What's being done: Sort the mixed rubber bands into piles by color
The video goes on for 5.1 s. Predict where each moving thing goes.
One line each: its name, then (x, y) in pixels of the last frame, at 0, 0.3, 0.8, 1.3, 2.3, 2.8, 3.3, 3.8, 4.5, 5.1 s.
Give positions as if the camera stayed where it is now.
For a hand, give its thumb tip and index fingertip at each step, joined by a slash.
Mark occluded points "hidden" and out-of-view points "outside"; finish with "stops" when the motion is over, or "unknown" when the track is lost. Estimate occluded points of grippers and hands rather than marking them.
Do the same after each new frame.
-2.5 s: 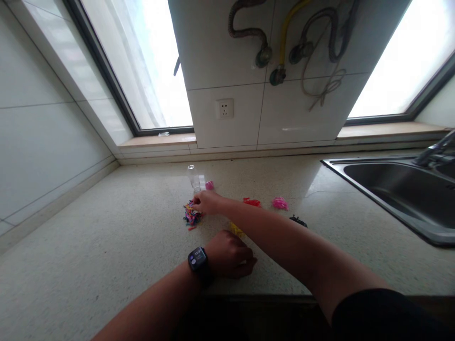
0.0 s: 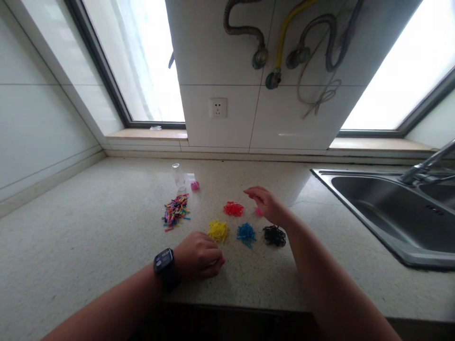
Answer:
blue rubber band: hidden hidden hidden hidden hidden (185, 203) (227, 213) (246, 236) hidden hidden
left hand: (223, 260)/(212, 265) (222, 258)/(211, 261) (190, 211)/(188, 213) (182, 209)/(181, 208) (186, 210)/(184, 209) (184, 207)/(183, 207) (225, 216)/(223, 218) (245, 242)/(243, 240) (248, 248)/(251, 244) (260, 279)/(257, 283)
right hand: (253, 197)/(243, 193) (271, 188)/(264, 187) (283, 188)/(281, 183) (283, 188)/(281, 184) stops

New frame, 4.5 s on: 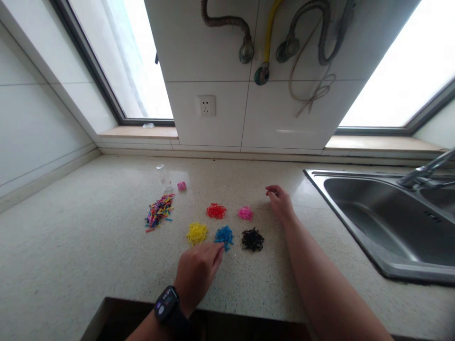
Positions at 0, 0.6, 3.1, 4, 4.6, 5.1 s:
blue rubber band: hidden hidden (249, 202) (237, 220) (232, 228) hidden
left hand: (221, 252)/(225, 248) (228, 284)/(226, 287) unknown
right hand: (270, 193)/(266, 189) (270, 192)/(266, 189) (250, 202)/(250, 203) (240, 219)/(240, 219) (233, 228)/(233, 229) (230, 228)/(229, 228)

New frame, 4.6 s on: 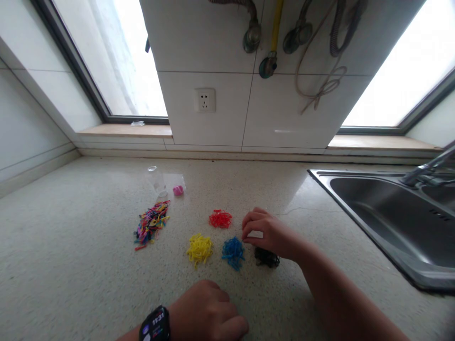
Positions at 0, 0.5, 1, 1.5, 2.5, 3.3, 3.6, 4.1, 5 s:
yellow rubber band: hidden hidden hidden hidden hidden hidden hidden (151, 205) (193, 235)
left hand: (247, 331)/(234, 331) (239, 336)/(235, 336) (237, 335)/(240, 334) (196, 238)/(202, 236) (158, 210)/(154, 212) (158, 209)/(154, 211) (157, 206)/(153, 209) (154, 203)/(152, 207) (193, 234)/(192, 235)
right hand: (244, 242)/(243, 242) (240, 242)/(238, 241) (265, 197)/(262, 196) (271, 192)/(268, 192) stops

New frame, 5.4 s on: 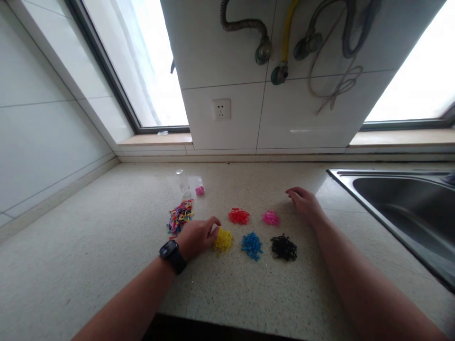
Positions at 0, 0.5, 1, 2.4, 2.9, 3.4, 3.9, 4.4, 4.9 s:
red rubber band: hidden hidden hidden (214, 195) (264, 202) hidden hidden hidden hidden
left hand: (218, 230)/(220, 227) (221, 234)/(214, 240) (220, 234)/(214, 240) (220, 234)/(212, 241) (219, 232)/(211, 240) (219, 232)/(210, 239) (219, 232)/(210, 239) (220, 235)/(213, 242) (191, 202)/(192, 204)
right hand: (289, 192)/(286, 193) (279, 193)/(277, 191) (202, 200)/(200, 198) (216, 196)/(214, 196) (265, 202)/(266, 202) (254, 216)/(243, 208) (275, 201)/(266, 195) stops

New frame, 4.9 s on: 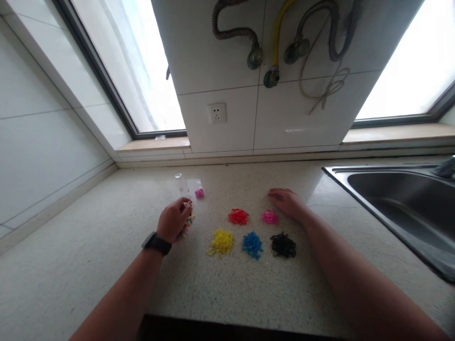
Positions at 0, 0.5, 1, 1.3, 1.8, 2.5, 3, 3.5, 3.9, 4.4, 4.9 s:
pink rubber band: hidden hidden hidden hidden hidden hidden hidden hidden (183, 200) (212, 211) (237, 225)
blue rubber band: hidden hidden hidden hidden hidden hidden hidden hidden (183, 202) (213, 213) (234, 231)
left hand: (191, 205)/(192, 207) (189, 207)/(188, 207) (188, 207)/(188, 208) (186, 206)/(186, 207) (188, 209)/(187, 209) (187, 205)/(187, 208) (185, 205)/(185, 206) (185, 204)/(185, 207) (185, 199)/(185, 203) (213, 210)/(211, 214) (236, 231)/(236, 236)
right hand: (273, 199)/(268, 194) (273, 199)/(268, 196) (273, 199)/(268, 195) (273, 199)/(268, 195) (272, 199)/(268, 196) (272, 199)/(268, 196) (272, 198)/(268, 195) (272, 199)/(268, 195) (272, 198)/(268, 195) (272, 198)/(266, 195) (243, 229)/(236, 226)

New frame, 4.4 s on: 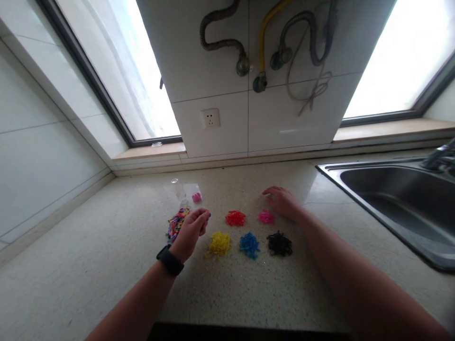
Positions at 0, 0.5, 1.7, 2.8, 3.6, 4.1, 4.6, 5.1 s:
pink rubber band: (209, 214) (233, 226) (267, 207) hidden hidden hidden hidden hidden
blue rubber band: (210, 216) (230, 232) (237, 239) (247, 238) hidden hidden hidden hidden
left hand: (209, 212)/(208, 217) (233, 232)/(232, 237) (237, 239)/(236, 241) (246, 241)/(248, 239) (257, 260)/(259, 259) (268, 331)/(265, 323) (261, 331)/(264, 326) (262, 332)/(264, 326)
right hand: (268, 198)/(262, 195) (238, 230)/(231, 228) (267, 206)/(266, 206) (271, 198)/(267, 199) stops

